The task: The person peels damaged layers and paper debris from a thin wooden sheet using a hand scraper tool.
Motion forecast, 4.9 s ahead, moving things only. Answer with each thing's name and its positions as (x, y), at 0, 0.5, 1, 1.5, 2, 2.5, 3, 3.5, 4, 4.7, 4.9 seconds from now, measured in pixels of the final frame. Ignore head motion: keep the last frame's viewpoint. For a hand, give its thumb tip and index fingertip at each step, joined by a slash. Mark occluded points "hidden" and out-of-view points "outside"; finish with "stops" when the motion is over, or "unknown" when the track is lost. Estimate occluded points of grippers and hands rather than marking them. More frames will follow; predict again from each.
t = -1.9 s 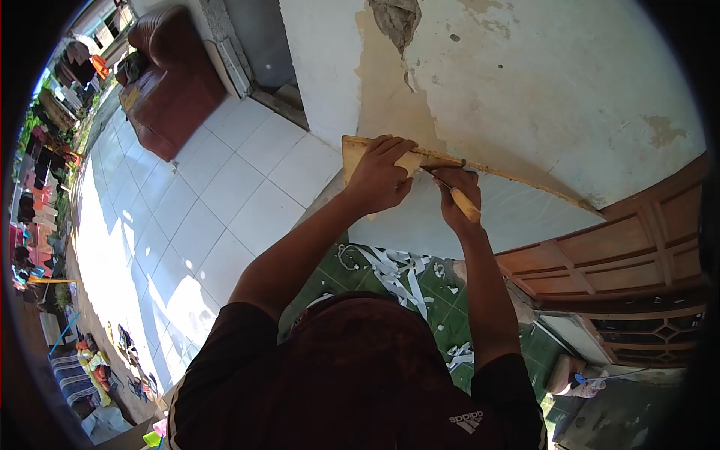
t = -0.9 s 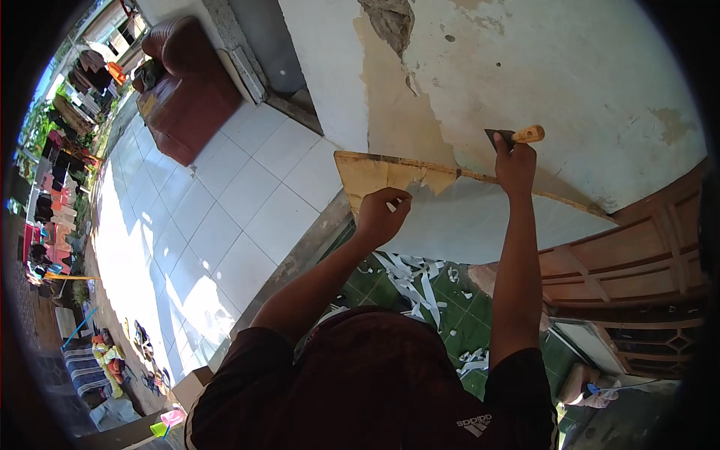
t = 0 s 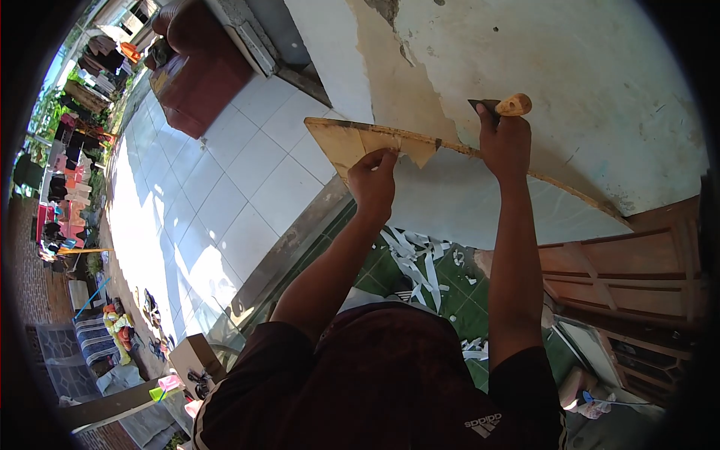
metal scraper with wooden handle: (498, 108) (497, 106) (498, 105) (499, 106) (500, 107) (499, 105) (497, 105) (498, 102) (498, 103) (510, 128) (464, 189)
left hand: (391, 153)/(389, 154) (387, 160)/(386, 163) (388, 207)/(386, 201) (388, 162)/(385, 166) (377, 260)/(372, 260) (393, 210)/(389, 198) (402, 152)/(399, 155) (403, 172)/(399, 175) (403, 160)/(400, 167) (394, 238)/(390, 238) (377, 198)/(375, 196)
right hand: (481, 107)/(485, 111) (478, 106)/(481, 108) (477, 103)/(483, 106) (480, 105)/(484, 110) (480, 105)/(483, 110) (480, 104)/(482, 107) (480, 105)/(484, 110) (480, 102)/(483, 107) (480, 102)/(483, 105) (488, 103)/(488, 94) (440, 166)/(437, 156)

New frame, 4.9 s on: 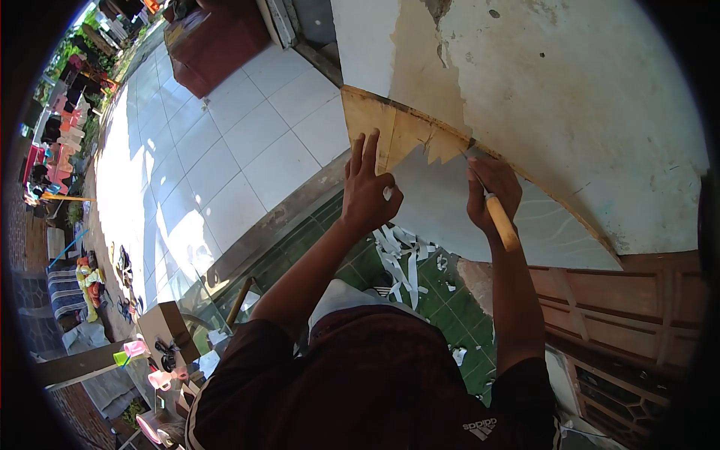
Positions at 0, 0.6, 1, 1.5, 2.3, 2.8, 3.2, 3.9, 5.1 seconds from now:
metal scraper with wooden handle: (489, 199) (447, 191) (446, 187) (448, 184) (428, 200) (557, 146) (544, 140) (537, 137) (450, 193)
left hand: (393, 190)/(391, 187) (393, 162)/(391, 154) (392, 163)/(389, 156) (390, 162)/(389, 154) (385, 161)/(384, 160) (406, 196)/(409, 194) (415, 176)/(411, 171) (411, 171)/(408, 178) (414, 157)/(410, 114)
right hand: (469, 171)/(471, 161) (435, 172)/(432, 164) (434, 169)/(431, 162) (436, 170)/(432, 159) (415, 196)/(415, 193) (536, 134)/(539, 146) (528, 133)/(529, 140) (522, 133)/(522, 137) (439, 176)/(437, 166)

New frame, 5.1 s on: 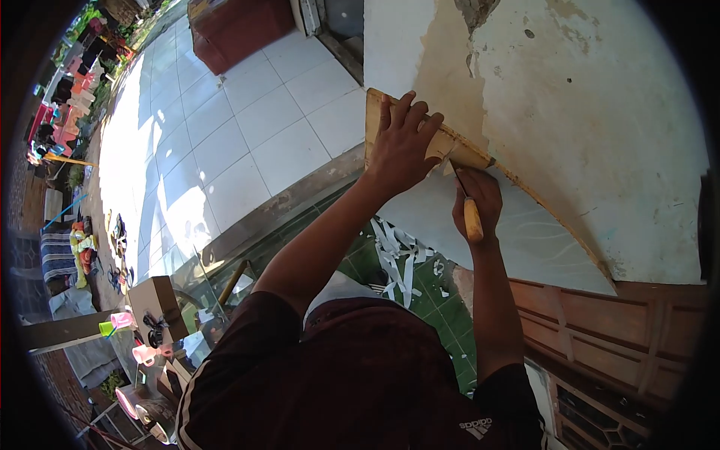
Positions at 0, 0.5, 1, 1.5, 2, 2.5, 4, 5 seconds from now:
metal scraper with wooden handle: (467, 200) (467, 195) (463, 194) (530, 206) (563, 174) (559, 170) (562, 217) (475, 205)
left hand: (437, 160)/(440, 118) (438, 158)/(439, 119) (440, 159)/(440, 121) (428, 150)/(432, 121) (439, 175)/(433, 169) (444, 168)/(438, 166) (429, 203)/(424, 174) (433, 156)/(451, 125)
right hand: (459, 182)/(458, 172) (461, 182)/(458, 173) (459, 192)/(456, 171) (505, 180)/(507, 176) (545, 155)/(544, 160) (541, 151)/(541, 160) (546, 182)/(546, 175) (468, 191)/(467, 180)

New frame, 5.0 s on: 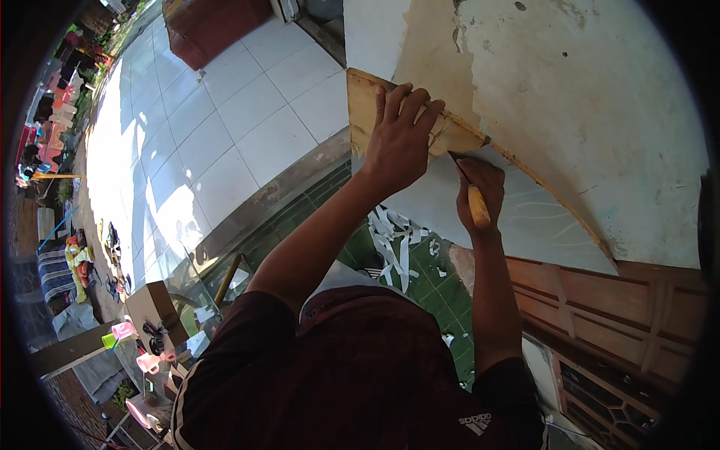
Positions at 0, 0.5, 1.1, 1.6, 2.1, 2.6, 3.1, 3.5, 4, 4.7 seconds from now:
metal scraper with wooden handle: (470, 188) (470, 187) (471, 183) (522, 208) (579, 157) (571, 147) (567, 141) (566, 141) (565, 141) (492, 220)
left hand: (423, 138)/(440, 103) (425, 137)/(442, 103) (422, 132)/(441, 102) (424, 141)/(435, 108) (449, 158)/(441, 157) (438, 167)/(433, 168) (417, 195)/(406, 185) (442, 162)/(429, 160) (433, 163)/(427, 164) (418, 147)/(407, 151)
right hand: (462, 172)/(461, 162) (464, 170)/(461, 161) (462, 172)/(461, 160) (499, 178)/(503, 170) (557, 133)/(553, 148) (552, 128)/(551, 135) (548, 127)/(548, 136) (546, 126)/(548, 133) (546, 127)/(547, 132) (478, 200)/(478, 184)

